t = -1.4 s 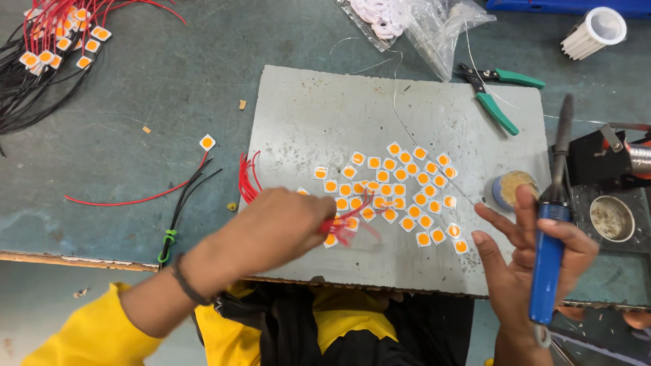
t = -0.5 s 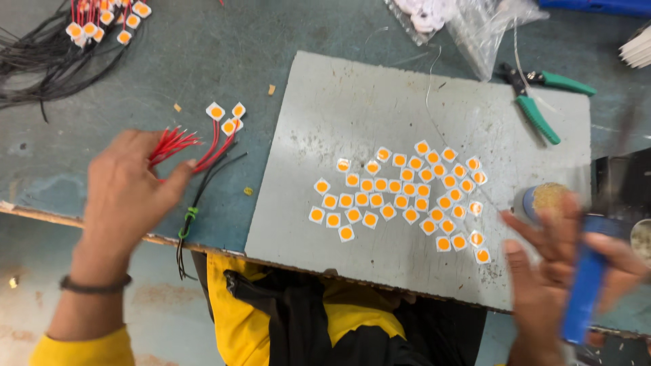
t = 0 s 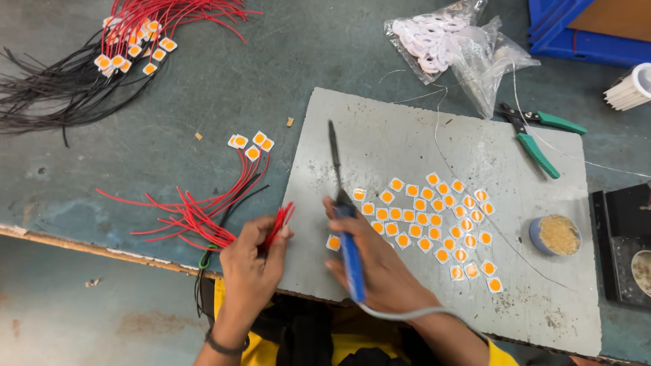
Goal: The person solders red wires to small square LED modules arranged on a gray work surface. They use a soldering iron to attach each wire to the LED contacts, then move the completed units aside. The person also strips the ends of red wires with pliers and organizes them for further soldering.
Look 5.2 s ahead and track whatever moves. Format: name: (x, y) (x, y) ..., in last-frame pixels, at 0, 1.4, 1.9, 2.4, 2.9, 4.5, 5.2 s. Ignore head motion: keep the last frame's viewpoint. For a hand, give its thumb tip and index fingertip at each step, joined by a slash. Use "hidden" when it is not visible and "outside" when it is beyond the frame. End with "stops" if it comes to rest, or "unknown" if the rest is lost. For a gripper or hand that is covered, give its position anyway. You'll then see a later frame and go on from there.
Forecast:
blue soldering iron: (345, 211) (420, 266) (471, 286) outside (505, 355) outside outside
bundle of red wires: (222, 236) (298, 274) (312, 287) (313, 290) (314, 290) (286, 270) (280, 247)
square LED module: (334, 243) (393, 285) (393, 293) (392, 295) (394, 293) (371, 299) (367, 298)
left hand: (284, 229)/(277, 222) (363, 314)/(363, 303) (371, 323)/(365, 318) (370, 323)/(365, 321) (371, 317)/(366, 316) (356, 312)/(358, 302) unknown
right hand: (332, 263)/(335, 225) (397, 297)/(407, 284) (449, 312)/(457, 300) outside (528, 365)/(522, 351) outside outside

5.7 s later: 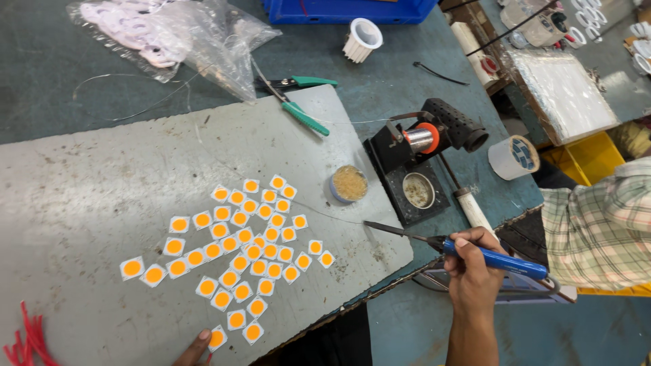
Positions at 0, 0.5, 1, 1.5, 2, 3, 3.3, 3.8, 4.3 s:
blue soldering iron: (444, 245) (382, 284) (336, 300) (431, 250) (428, 251) (436, 253) (355, 277) (250, 289) (262, 290)
bundle of red wires: (33, 348) outside outside outside outside outside outside outside outside
square LED module: (216, 339) (213, 340) (208, 339) (217, 338) (218, 340) (169, 296) (170, 287) (186, 306) (186, 306)
left hand: (202, 352)/(201, 335) outside/(208, 365) (216, 365)/(209, 364) outside/(209, 360) (205, 363)/(193, 365) (187, 354)/(175, 337) (193, 365)/(191, 341) outside/(209, 355) outside/(221, 360)
right hand: (462, 241)/(459, 240) (403, 274)/(394, 271) (348, 299)/(347, 288) (450, 248)/(447, 252) (448, 246)/(445, 241) (462, 252)/(451, 253) (386, 293)/(367, 267) (248, 322)/(242, 307) (259, 324)/(257, 308)

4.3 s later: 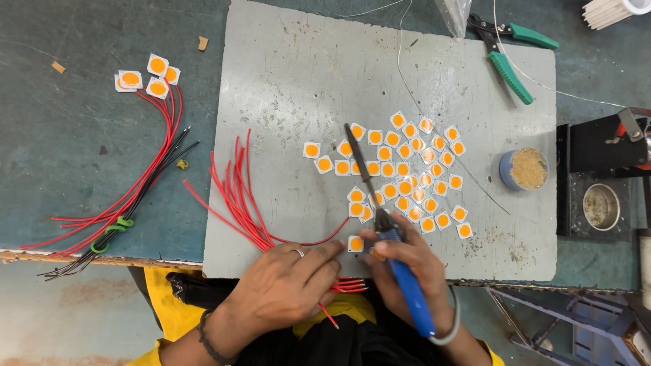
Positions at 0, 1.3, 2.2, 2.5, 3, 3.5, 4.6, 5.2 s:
blue soldering iron: (387, 230) (471, 290) (454, 297) (451, 295) (458, 295) (472, 263) (383, 233) (433, 240)
square LED module: (355, 244) (356, 243) (356, 243) (357, 242) (357, 242) (357, 239) (354, 202) (354, 202)
square LED module: (377, 254) (377, 254) (377, 254) (377, 254) (377, 254) (377, 254) (356, 255) (359, 256)
left hand: (330, 289)/(330, 268) (330, 273)/(324, 269) (335, 271)/(327, 264) (333, 270)/(326, 265) (335, 270)/(327, 262) (327, 270)/(332, 255) (325, 295)/(332, 274) (330, 283)/(323, 276)
right hand: (368, 257)/(383, 244) (498, 307)/(491, 286) (469, 315)/(466, 301) (470, 315)/(468, 301) (476, 314)/(472, 299) (494, 295)/(490, 263) (360, 266)/(376, 250) (422, 273)/(441, 251)

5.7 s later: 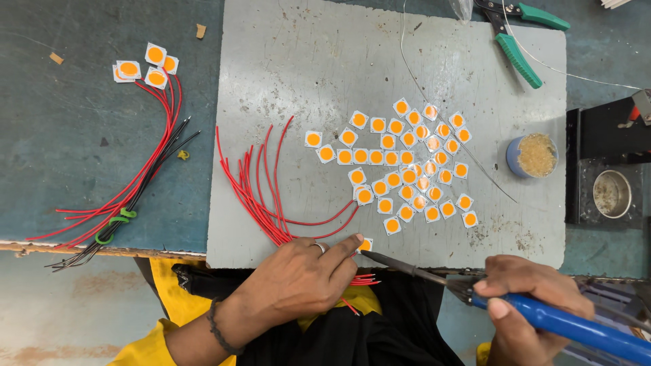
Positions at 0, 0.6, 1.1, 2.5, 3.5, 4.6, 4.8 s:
blue soldering iron: (470, 293) (457, 293) (466, 290) (488, 238) (427, 222) (403, 220) (394, 218)
bundle of red wires: (280, 236) (281, 237) (281, 238) (270, 222) (272, 230) (269, 237) (270, 239)
square LED module: (365, 245) (364, 244) (365, 245) (362, 228) (346, 144) stops
square LED module: (392, 226) (392, 226) (392, 226) (392, 226) (390, 225) (369, 237) (366, 236)
left hand: (338, 274)/(330, 268) (337, 273)/(331, 267) (338, 275)/(333, 267) (337, 257)/(342, 238) (347, 263)/(349, 249) (349, 261)/(342, 259) (345, 270)/(339, 263)
right hand: (501, 307)/(495, 289) (478, 308)/(475, 290) (488, 305)/(484, 288) (511, 270)/(510, 240) (399, 240)/(413, 231) (370, 251)/(390, 237) (368, 247)/(383, 236)

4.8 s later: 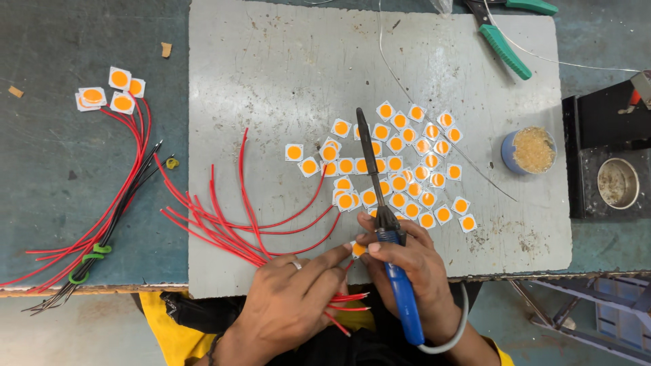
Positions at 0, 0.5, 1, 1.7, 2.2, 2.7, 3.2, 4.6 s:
blue soldering iron: (388, 226) (482, 261) (474, 294) (476, 300) (464, 298) (471, 297) (465, 297) (411, 205)
bundle of red wires: (258, 258) (265, 258) (266, 257) (269, 256) (268, 257) (269, 257) (269, 257) (232, 245)
square LED module: (359, 248) (360, 248) (360, 246) (362, 247) (362, 246) (362, 246) (363, 246) (337, 194)
square LED module: (376, 215) (376, 215) (376, 215) (376, 215) (376, 215) (376, 215) (376, 215) (369, 227)
left hand: (340, 284)/(333, 278) (339, 286)/(329, 285) (339, 283)/(330, 282) (344, 282)/(332, 282) (348, 283)/(336, 277) (348, 283)/(336, 275) (352, 288)/(338, 274) (318, 257)/(311, 220)
right hand: (363, 257)/(376, 247) (515, 295)/(521, 262) (504, 308)/(500, 288) (503, 313)/(497, 295) (494, 313)/(487, 294) (499, 314)/(494, 295) (495, 311)/(490, 291) (398, 234)/(399, 217)

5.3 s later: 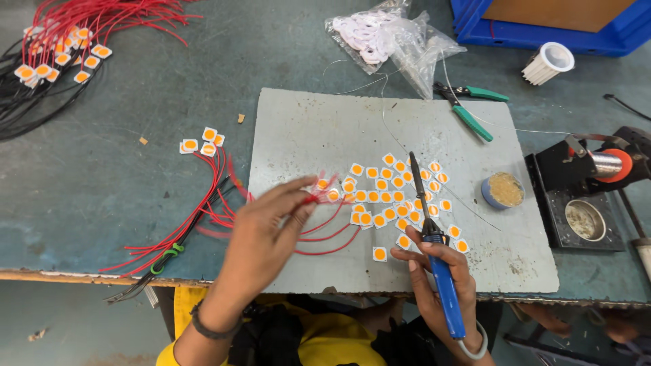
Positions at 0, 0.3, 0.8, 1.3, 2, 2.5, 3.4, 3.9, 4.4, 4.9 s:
blue soldering iron: (432, 236) (431, 236) (448, 233) (442, 235) (400, 237) (473, 249) (457, 302) (450, 299) (454, 298) (457, 301)
bundle of red wires: (244, 219) (271, 235) (287, 245) (291, 250) (290, 260) (297, 265) (295, 271) stops
square LED module: (323, 184) (351, 186) stops
left hand: (309, 211)/(310, 197) (339, 243)/(340, 225) (359, 276)/(346, 258) (340, 290)/(358, 270) (337, 300)/(340, 279) (356, 291)/(351, 286) (350, 293)/(349, 286) stops
right hand: (412, 266)/(424, 246) (410, 264)/(423, 244) (424, 261)/(440, 243) (417, 266)/(433, 244) (383, 267)/(391, 245) (457, 279)/(473, 261) (478, 312)/(477, 296) (469, 308)/(467, 294) (472, 305)/(469, 292) (476, 307)/(472, 293)

